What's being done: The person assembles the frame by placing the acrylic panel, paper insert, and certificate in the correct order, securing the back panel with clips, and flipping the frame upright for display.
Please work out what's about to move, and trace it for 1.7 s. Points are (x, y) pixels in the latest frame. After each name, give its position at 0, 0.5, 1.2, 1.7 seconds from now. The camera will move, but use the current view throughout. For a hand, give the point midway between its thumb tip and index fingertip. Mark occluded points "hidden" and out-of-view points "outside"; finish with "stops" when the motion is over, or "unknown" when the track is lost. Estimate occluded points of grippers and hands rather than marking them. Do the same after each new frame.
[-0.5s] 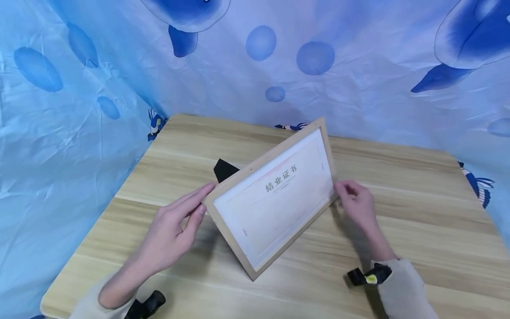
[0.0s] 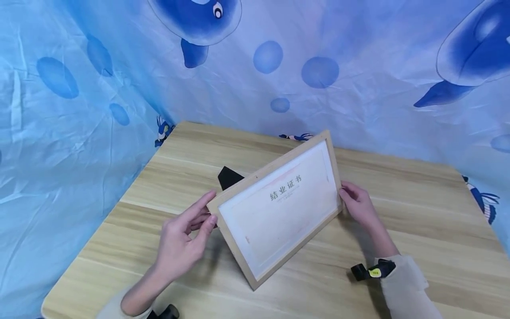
wooden picture frame with certificate: (278, 211) (291, 212) (307, 200) (307, 199)
left hand: (209, 208) (218, 185) (240, 149) (243, 146)
right hand: (338, 187) (355, 207) (367, 228) (366, 228)

